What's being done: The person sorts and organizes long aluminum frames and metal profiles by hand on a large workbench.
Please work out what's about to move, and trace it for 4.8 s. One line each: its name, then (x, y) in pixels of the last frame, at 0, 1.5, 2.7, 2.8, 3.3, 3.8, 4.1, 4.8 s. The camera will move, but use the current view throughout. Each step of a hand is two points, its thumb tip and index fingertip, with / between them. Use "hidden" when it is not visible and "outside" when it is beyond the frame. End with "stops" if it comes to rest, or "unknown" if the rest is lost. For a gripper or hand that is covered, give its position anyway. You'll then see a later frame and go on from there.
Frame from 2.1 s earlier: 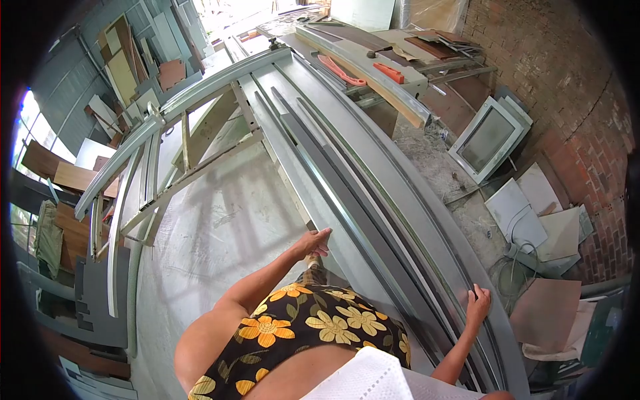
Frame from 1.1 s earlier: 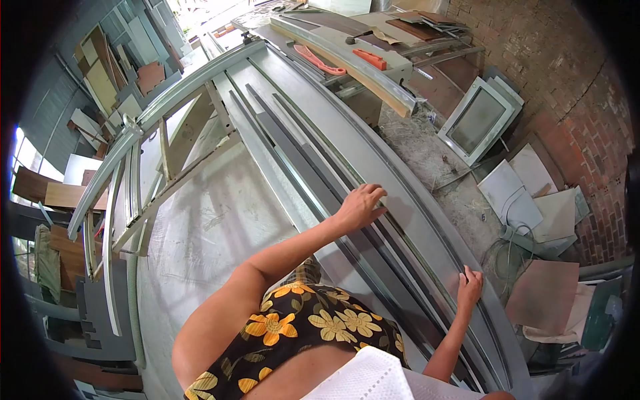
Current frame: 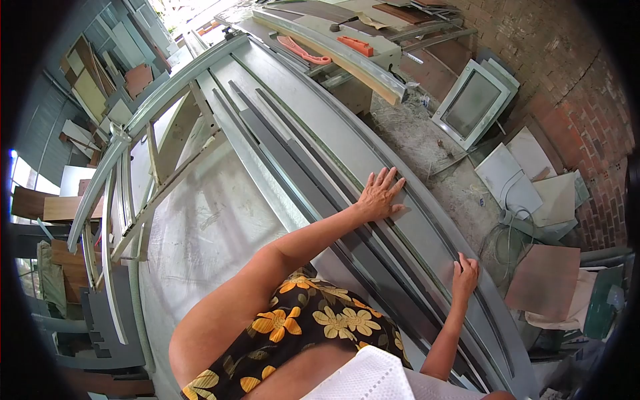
thin dark grey strip: (400, 178) (403, 179) (389, 168) (386, 168) (391, 167) (395, 164) (395, 164) (388, 156)
long grey panel with metal profiles on top: (315, 198) (315, 198) (315, 198) (315, 198) (315, 198) (315, 198) (302, 194) (303, 182)
left hand: (402, 207)/(402, 179) (388, 190)/(390, 164) (369, 176)/(368, 145) (364, 176)/(362, 145) (290, 176)/(274, 158) (272, 186)/(255, 173) (264, 183)/(250, 180) (263, 174)/(263, 182)
right hand: (456, 264)/(461, 254) (470, 281)/(473, 274) (456, 267)/(459, 260) (455, 265)/(457, 258) (450, 252)/(453, 244) (450, 241)/(453, 234) (450, 239)/(452, 232) (446, 234)/(448, 227)

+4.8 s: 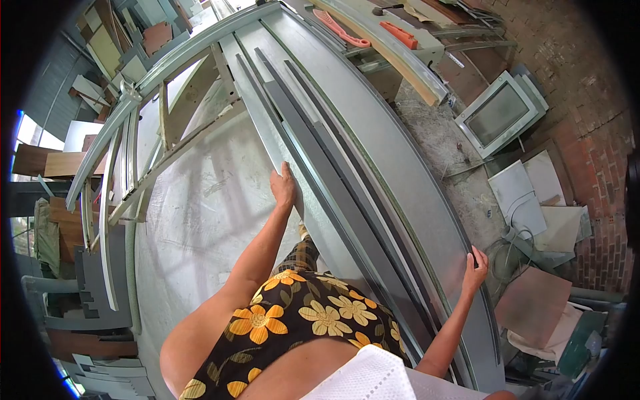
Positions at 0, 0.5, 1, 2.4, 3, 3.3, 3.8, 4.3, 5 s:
thin dark grey strip: (425, 162) (419, 153) (412, 143) (387, 110) (378, 95) (374, 88) (364, 72) (358, 68) (349, 61)
long grey panel with metal profiles on top: (338, 182) (334, 174) (328, 164) (310, 133) (301, 117) (295, 108) (287, 93) (283, 83) (275, 69)
metal sliding table frame with fence: (164, 113) (164, 111) (165, 109) (168, 95) (167, 86) (166, 79) (163, 72) (167, 65) (170, 55)
left hand: (285, 162)/(283, 170) (283, 159)/(280, 169) (279, 151)/(277, 163) (268, 128)/(265, 140) (264, 118)/(261, 129) (262, 112)/(260, 123) (258, 97)/(255, 109) (253, 87)/(251, 99) (248, 78)/(247, 89)
right hand: (471, 255)/(474, 248) (465, 244)/(468, 237) (458, 229)/(461, 222) (436, 183)/(439, 178) (425, 162)/(428, 158) (420, 151)/(423, 148) (406, 128)/(410, 124) (394, 111)/(397, 107) (376, 92)/(380, 89)

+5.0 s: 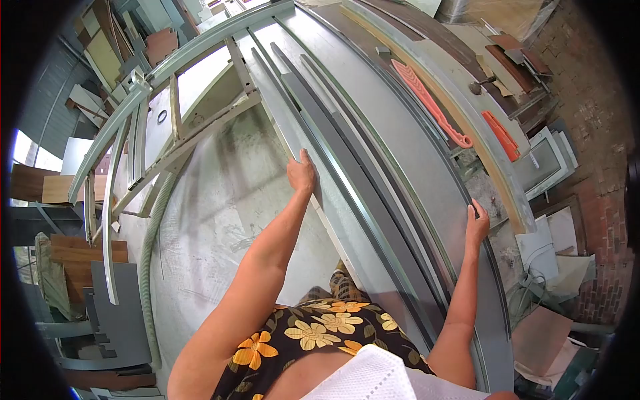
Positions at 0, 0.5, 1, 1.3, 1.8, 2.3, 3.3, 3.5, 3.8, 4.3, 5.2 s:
thin dark grey strip: (442, 150) (434, 136) (422, 120) (413, 112) (403, 100) (391, 90) (375, 75) (371, 70) (364, 65) (361, 61) (381, 82)
long grey panel with metal profiles on top: (365, 172) (355, 161) (345, 145) (340, 139) (335, 131) (328, 124) (317, 112) (315, 107) (310, 103) (306, 96) (307, 101)
metal sliding table frame with fence: (176, 106) (178, 95) (177, 84) (177, 81) (178, 79) (179, 77) (183, 70) (184, 68) (185, 64) (186, 59) (187, 53)
left hand: (303, 149)/(297, 161) (293, 134)/(289, 146) (286, 121)/(281, 134) (283, 117)/(279, 131) (280, 113)/(276, 127) (276, 110)/(272, 123) (268, 98)/(265, 111) (266, 95)/(263, 108) (263, 91)/(260, 103) (261, 85)/(258, 97) (259, 80)/(256, 91)
right hand: (471, 206)/(474, 200) (458, 184)/(461, 177) (446, 167)/(450, 161) (438, 155)/(441, 149) (426, 138)/(430, 131) (414, 122)/(419, 117) (393, 97)/(397, 93) (387, 92)/(392, 87) (379, 85)/(384, 80) (366, 72)/(373, 66) (410, 126)/(415, 117)

